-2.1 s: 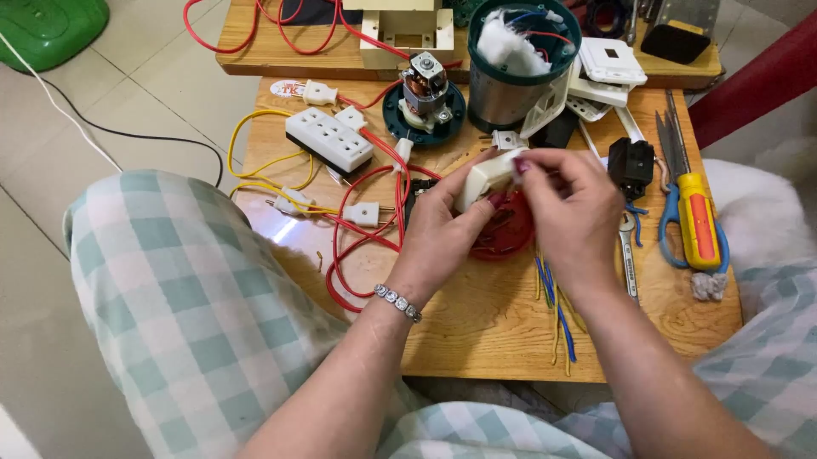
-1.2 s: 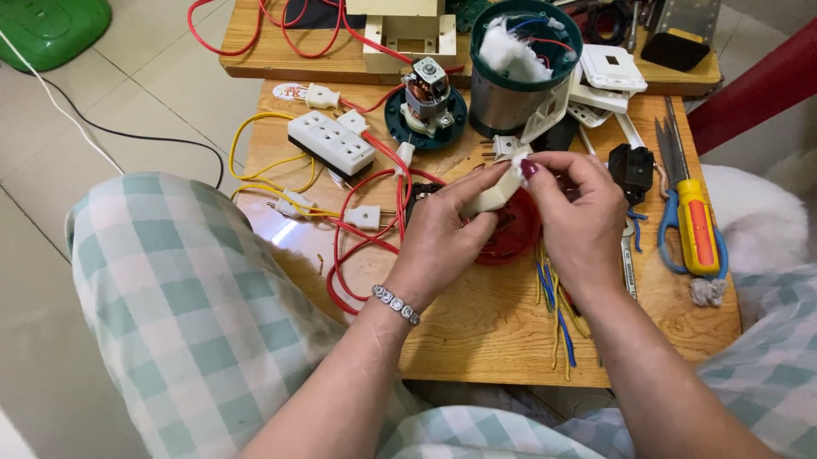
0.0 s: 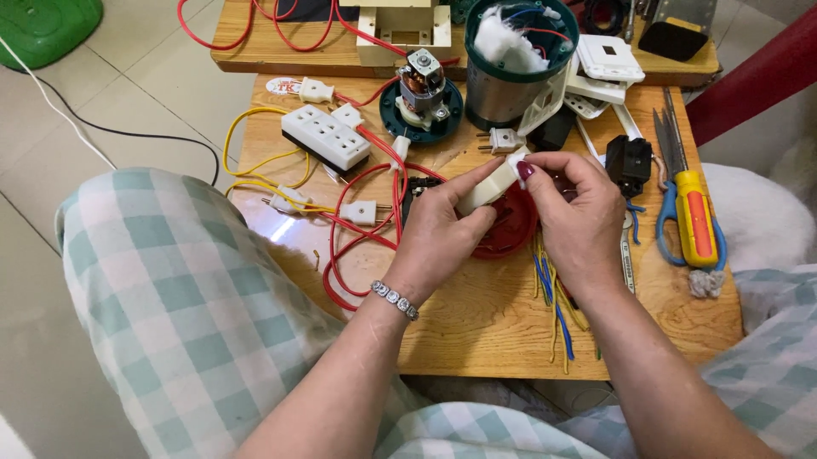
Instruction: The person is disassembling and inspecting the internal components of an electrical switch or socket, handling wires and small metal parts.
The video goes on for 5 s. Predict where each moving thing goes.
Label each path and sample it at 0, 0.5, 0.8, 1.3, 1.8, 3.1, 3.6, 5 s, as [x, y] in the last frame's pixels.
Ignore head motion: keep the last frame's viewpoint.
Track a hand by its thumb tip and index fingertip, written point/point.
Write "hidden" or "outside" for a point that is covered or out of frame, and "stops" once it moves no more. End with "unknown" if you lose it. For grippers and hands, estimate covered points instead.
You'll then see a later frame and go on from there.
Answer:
cream power socket cover: [492, 185] [492, 187] [493, 187] [496, 188] [497, 184] [510, 182] [494, 181] [478, 158]
small white cotton wad: [518, 162] [518, 160] [518, 160] [525, 163] [524, 158] [553, 147] [504, 170] [524, 161]
left hand: [488, 214]/[501, 160] [490, 214]/[501, 161] [490, 215]/[502, 162] [495, 217]/[507, 164] [499, 213]/[506, 161] [504, 210]/[506, 170] [490, 182]/[490, 157] [448, 159]/[452, 141]
right hand: [527, 171]/[525, 162] [529, 166]/[528, 159] [529, 167]/[529, 158] [535, 171]/[535, 161] [536, 169]/[534, 158] [565, 158]/[561, 151] [521, 175]/[516, 163] [534, 174]/[534, 166]

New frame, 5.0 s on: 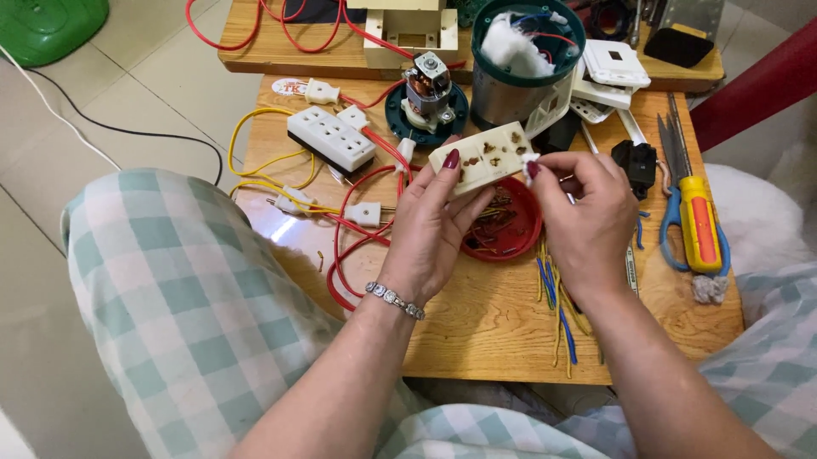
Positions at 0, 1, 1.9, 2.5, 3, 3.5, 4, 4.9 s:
cream power socket cover: [483, 158] [486, 161] [509, 181] [495, 169] [498, 184] [494, 189] [492, 184] [448, 168]
small white cotton wad: [529, 162] [542, 153] [558, 145] [520, 160] [503, 167] [490, 168] [508, 166] [467, 184]
left hand: [453, 159]/[457, 142] [447, 160]/[460, 151] [472, 180]/[490, 170] [461, 160]/[478, 151] [464, 167]/[490, 171] [473, 171]/[497, 168] [460, 156]/[487, 144] [438, 160]/[455, 155]
right hand: [538, 175]/[539, 167] [554, 169]/[549, 152] [569, 158]/[568, 150] [532, 174]/[531, 160] [512, 181]/[510, 171] [508, 177]/[500, 168] [523, 174]/[519, 163] [485, 196]/[478, 184]

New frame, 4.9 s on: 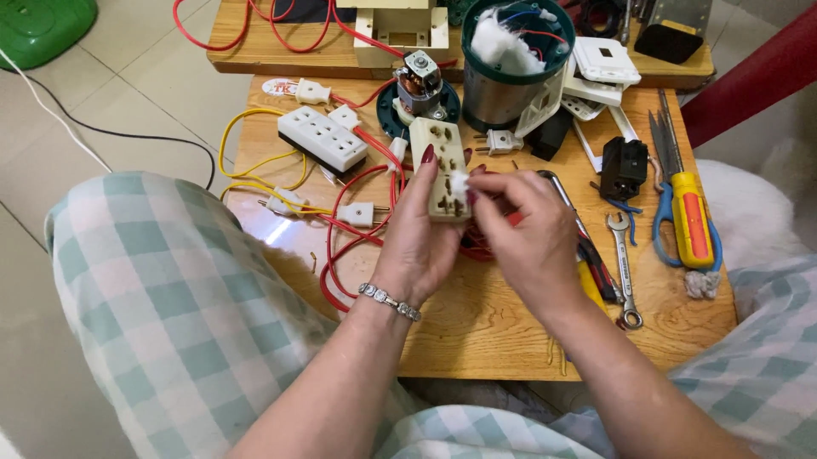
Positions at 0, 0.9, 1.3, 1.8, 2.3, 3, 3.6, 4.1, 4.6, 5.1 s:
cream power socket cover: [440, 168] [439, 164] [439, 162] [478, 191] [476, 184] [471, 182] [426, 162] [415, 163] [427, 167] [422, 165]
small white cotton wad: [460, 185] [463, 188] [464, 185] [512, 143] [507, 150] [501, 156] [458, 203] [470, 193] [464, 196] [445, 209]
left hand: [430, 161]/[447, 155] [434, 163]/[430, 149] [433, 161]/[430, 146] [474, 188]/[471, 169] [474, 184]/[467, 161] [465, 180]/[460, 158] [417, 154]/[391, 133] [403, 157]/[372, 149] [418, 161]/[385, 162] [412, 163]/[375, 165]
right hand: [477, 196]/[470, 184] [467, 201]/[471, 187] [465, 196]/[473, 186] [515, 152]/[522, 147] [506, 158]/[516, 149] [500, 162]/[511, 151] [458, 210]/[466, 195] [470, 196]/[481, 188] [466, 196]/[478, 194] [442, 218]/[454, 207]

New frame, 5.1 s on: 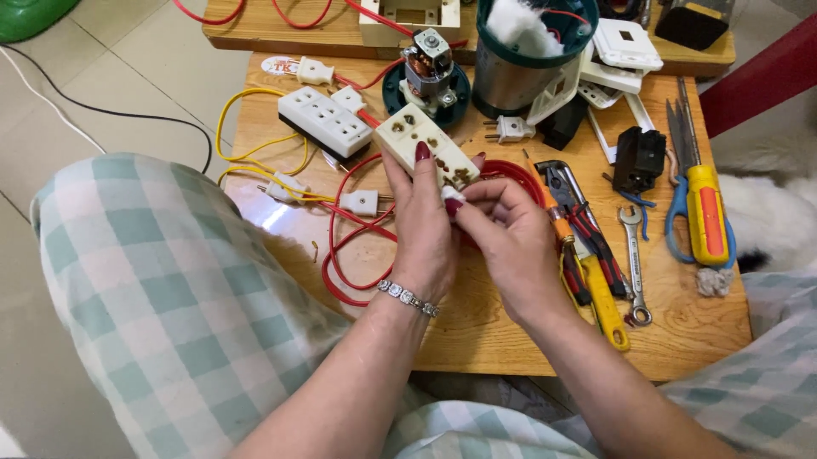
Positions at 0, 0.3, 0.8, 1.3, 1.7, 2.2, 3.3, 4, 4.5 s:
cream power socket cover: [428, 150] [426, 148] [427, 150] [429, 151] [430, 152] [430, 149] [437, 151] [452, 160] [449, 159]
small white cotton wad: [451, 196] [449, 195] [470, 193] [454, 201] [456, 201] [458, 193] [491, 173] [479, 179] [480, 187]
left hand: [418, 147]/[378, 150] [417, 146]/[378, 146] [420, 145]/[381, 143] [420, 148]/[382, 147] [420, 149]/[384, 149] [418, 141]/[387, 138] [427, 138]/[391, 133] [444, 150]/[417, 127] [440, 146]/[418, 127]
right hand: [448, 206]/[461, 195] [449, 205]/[457, 192] [471, 194]/[481, 183] [456, 207]/[466, 196] [455, 205]/[465, 195] [460, 194]/[467, 187] [494, 179]/[502, 170] [485, 185]/[492, 174] [483, 194]/[489, 187]

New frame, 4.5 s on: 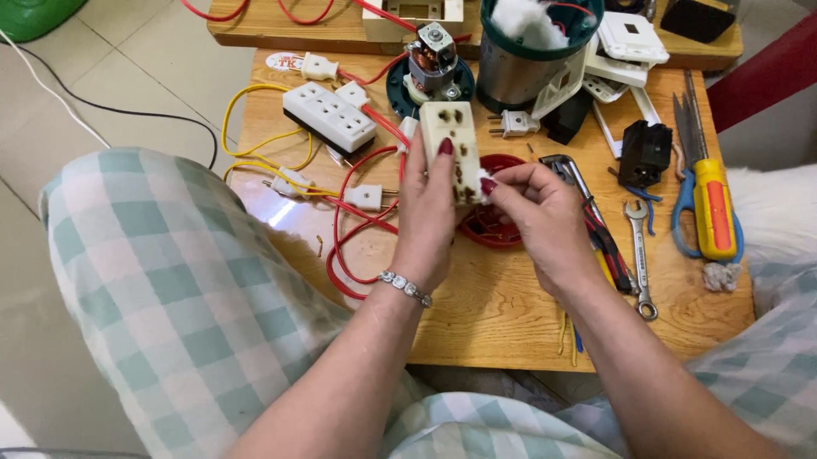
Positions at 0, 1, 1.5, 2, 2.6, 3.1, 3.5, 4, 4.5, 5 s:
cream power socket cover: [451, 153] [488, 178] [489, 176] [493, 176] [493, 177] [493, 177] [496, 174] stops
small white cotton wad: [483, 181] [518, 140] [520, 136] [525, 133] [526, 134] [529, 132] [535, 132] [532, 131] [534, 128] [537, 123]
left hand: [442, 139]/[420, 121] [487, 166]/[463, 133] [487, 162]/[463, 129] [492, 163]/[467, 127] [498, 167]/[476, 125] [491, 168]/[468, 129] [492, 165]/[470, 125] [500, 167]/[476, 126] [506, 165]/[485, 115] [500, 164]/[484, 113]
right hand: [485, 188]/[491, 181] [521, 150]/[525, 136] [526, 145]/[527, 135] [528, 142]/[533, 132] [526, 143]/[530, 129] [531, 143]/[538, 126] [528, 134]/[537, 117] [530, 139]/[535, 124] [539, 134]/[541, 126] [551, 143]/[540, 127]

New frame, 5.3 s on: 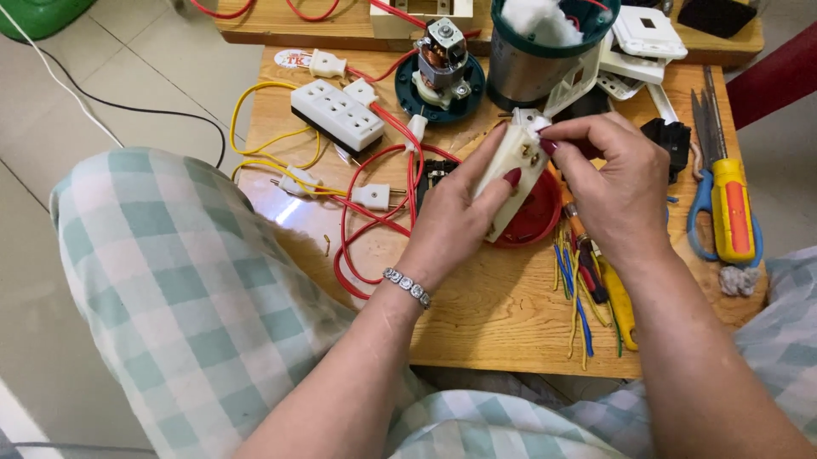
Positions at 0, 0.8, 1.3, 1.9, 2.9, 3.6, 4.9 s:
cream power socket cover: [511, 179] [522, 186] [525, 189] [521, 188] [523, 187] [514, 184] [480, 152]
small white cotton wad: [540, 128] [543, 128] [545, 137] [548, 139] [549, 138] [546, 146] [552, 142]
left hand: [508, 187]/[506, 124] [516, 196]/[521, 132] [520, 200]/[528, 136] [519, 193]/[521, 134] [520, 192]/[524, 135] [513, 186]/[514, 130] [473, 150]/[471, 111]

